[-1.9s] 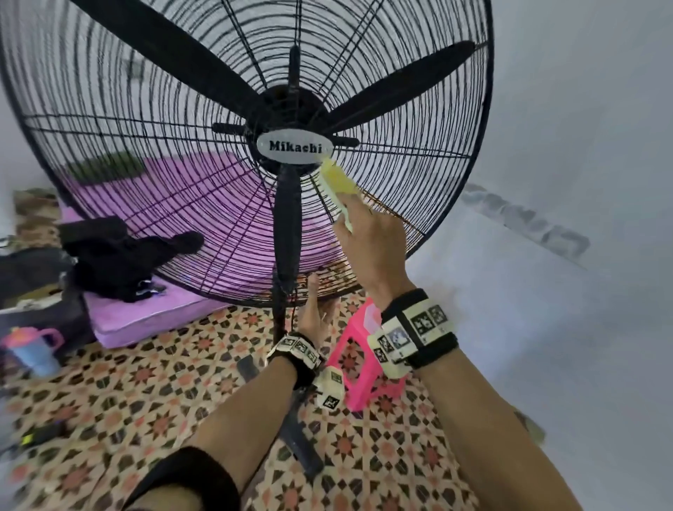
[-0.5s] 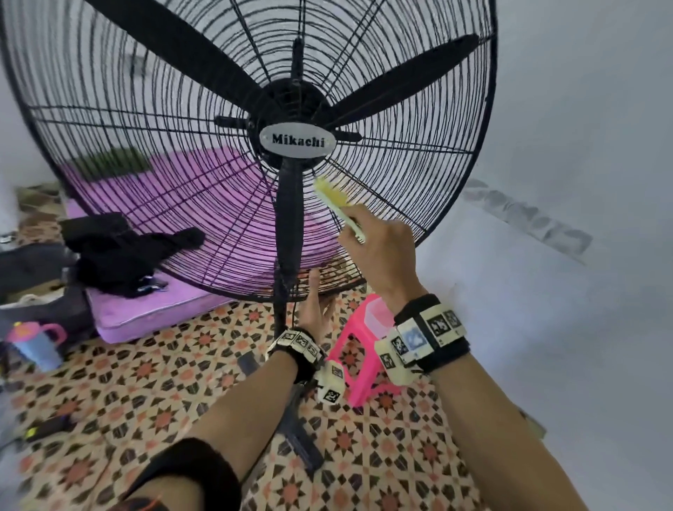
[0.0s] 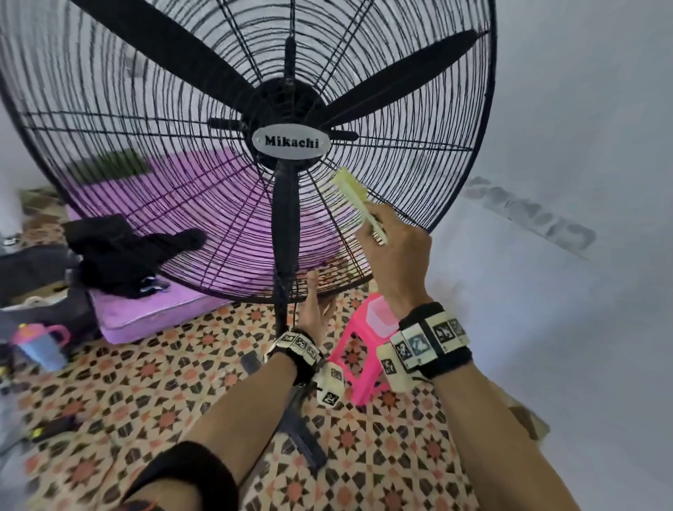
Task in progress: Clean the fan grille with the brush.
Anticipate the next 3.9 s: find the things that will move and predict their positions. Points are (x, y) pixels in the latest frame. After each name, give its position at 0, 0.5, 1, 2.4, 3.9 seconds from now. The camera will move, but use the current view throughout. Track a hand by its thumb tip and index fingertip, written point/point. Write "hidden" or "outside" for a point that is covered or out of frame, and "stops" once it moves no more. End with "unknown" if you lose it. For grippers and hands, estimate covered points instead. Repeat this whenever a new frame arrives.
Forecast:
yellow scrub brush: (355, 197) (342, 223) (356, 213) (380, 230) (394, 243)
left hand: (317, 272)/(321, 278) (317, 269)/(322, 283) (315, 269)/(321, 280) (371, 168)/(416, 159) (381, 163)/(403, 160)
right hand: (363, 220)/(366, 205) (352, 246)/(351, 228) (367, 236)/(366, 218) (382, 239)/(377, 234) (402, 251)/(392, 247)

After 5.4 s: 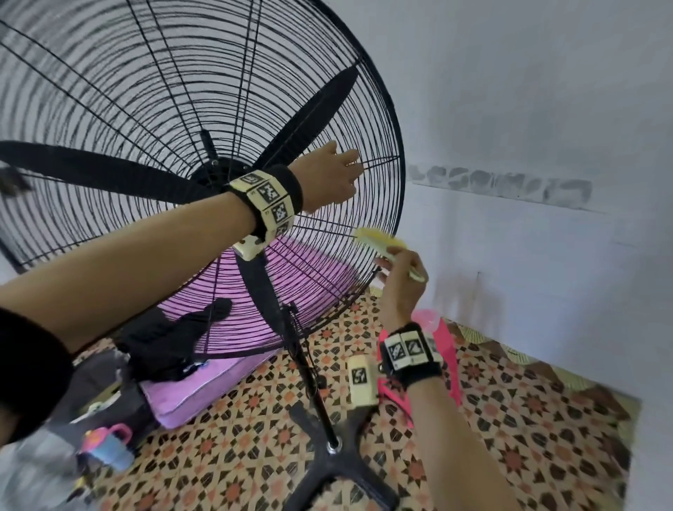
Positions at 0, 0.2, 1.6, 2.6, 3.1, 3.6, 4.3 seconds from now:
yellow scrub brush: (383, 245) (347, 296) (383, 269) (388, 271) (390, 272) (398, 257) (393, 266)
left hand: (310, 207)/(336, 193) (310, 204)/(335, 191) (318, 210)/(371, 189) (337, 206)/(371, 194) (335, 206)/(368, 195) (330, 211)/(368, 193) (331, 211)/(370, 192)
right hand: (401, 255)/(387, 252) (367, 289)/(356, 291) (404, 274)/(404, 265) unknown

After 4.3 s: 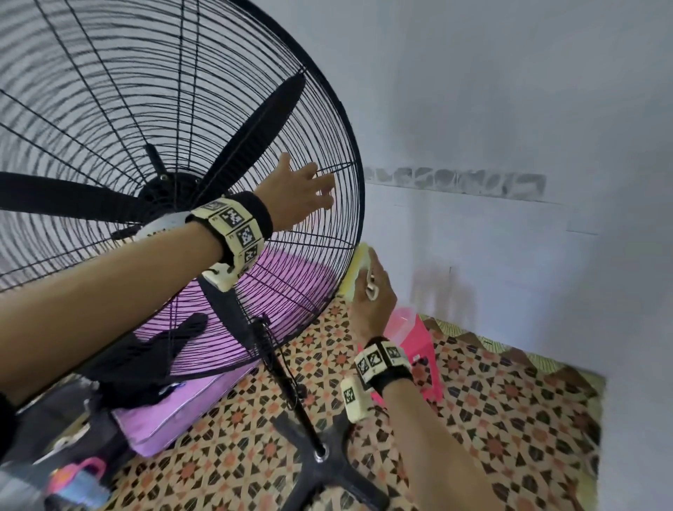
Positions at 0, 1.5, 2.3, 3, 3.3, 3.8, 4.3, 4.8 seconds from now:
yellow scrub brush: (357, 271) (360, 248) (317, 236) (301, 245) (326, 232) (277, 241) (296, 246) (281, 249)
left hand: (290, 220)/(328, 199) (274, 199)/(306, 167) (259, 182)/(291, 147) (260, 191)/(292, 152) (259, 184)/(287, 155) (232, 196)/(264, 140) (218, 204)/(258, 144) (217, 205)/(256, 145)
right hand: (364, 269)/(373, 250) (375, 251)/(371, 252) (334, 233)/(332, 237) (310, 243)/(312, 243) (332, 236)/(337, 241) (285, 242)/(286, 251) (307, 245)/(309, 252) (277, 252)/(285, 258)

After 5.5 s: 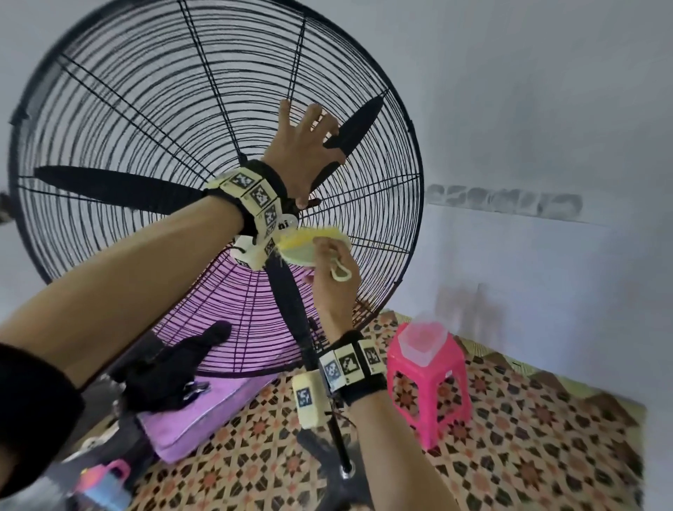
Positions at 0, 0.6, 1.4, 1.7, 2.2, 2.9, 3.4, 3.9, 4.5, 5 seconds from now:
yellow scrub brush: (313, 247) (331, 247) (328, 222) (321, 217) (322, 241) (340, 227) (353, 216) (353, 235) (367, 216) (363, 243)
left hand: (303, 208)/(339, 155) (304, 210)/(340, 155) (307, 197)/(341, 156) stops
right hand: (320, 244)/(316, 245) (335, 250)/(329, 249) (323, 231)/(320, 231) (312, 218)/(309, 230) (320, 226)/(316, 243) (342, 214)/(333, 226) (356, 212)/(349, 228) (363, 220)/(354, 231) (374, 211)/(366, 226) (370, 228)/(365, 244)

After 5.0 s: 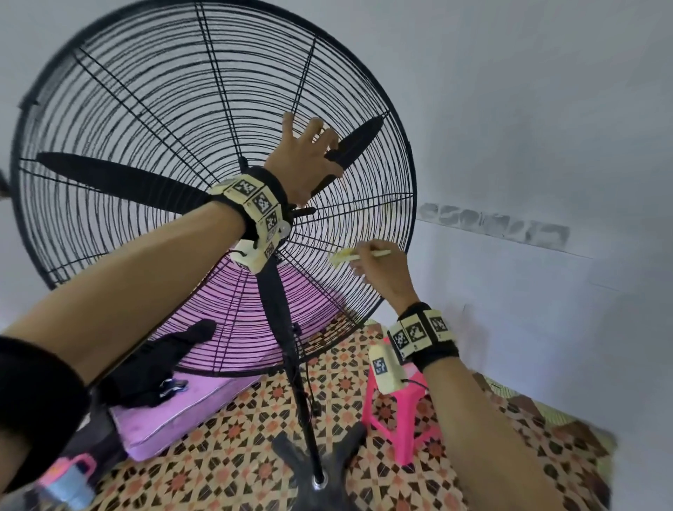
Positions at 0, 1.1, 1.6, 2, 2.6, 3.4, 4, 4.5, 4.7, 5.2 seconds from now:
yellow scrub brush: (352, 255) (345, 255) (373, 232) (379, 207) (371, 250) (384, 249) (397, 214) (386, 253) (397, 212) (401, 216)
left hand: (303, 204)/(337, 170) (321, 199)/(358, 150) (343, 200)/(373, 173) (353, 185)/(367, 172) (341, 202)/(368, 179) (342, 206)/(372, 182) (344, 193)/(367, 180) (342, 197)/(366, 181) (343, 203)/(371, 182) (343, 197)/(367, 179)
right hand: (361, 241)/(354, 256) (353, 241)/(350, 255) (384, 222)/(376, 232) (385, 200)/(379, 213) (380, 237)/(373, 247) (393, 235)/(384, 244) (409, 207)/(398, 216) (399, 238)/(389, 248) (412, 204)/(401, 212) (417, 209)/(412, 211)

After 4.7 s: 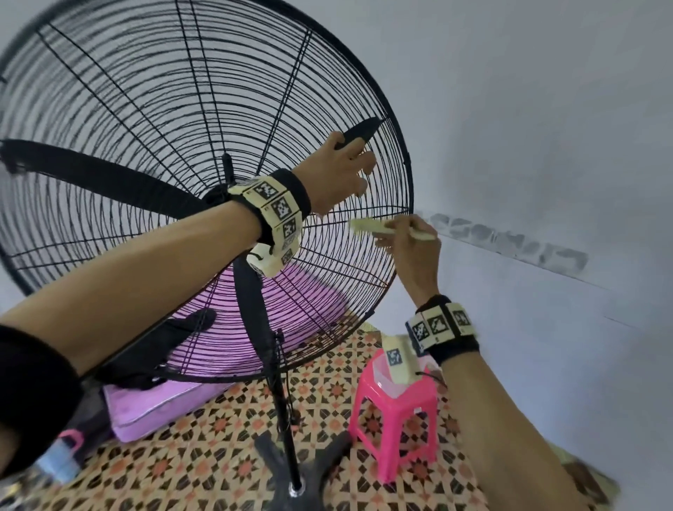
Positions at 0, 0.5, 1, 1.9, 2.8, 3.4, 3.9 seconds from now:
yellow scrub brush: (381, 228) (386, 232) (393, 261) (387, 281) (402, 286) (415, 270) (406, 271)
right hand: (398, 220)/(385, 228) (403, 226)/(398, 227) (408, 250)/(405, 251) (403, 277)/(415, 264) (412, 279)/(408, 276) (430, 257)/(426, 264) (412, 258)/(413, 234)

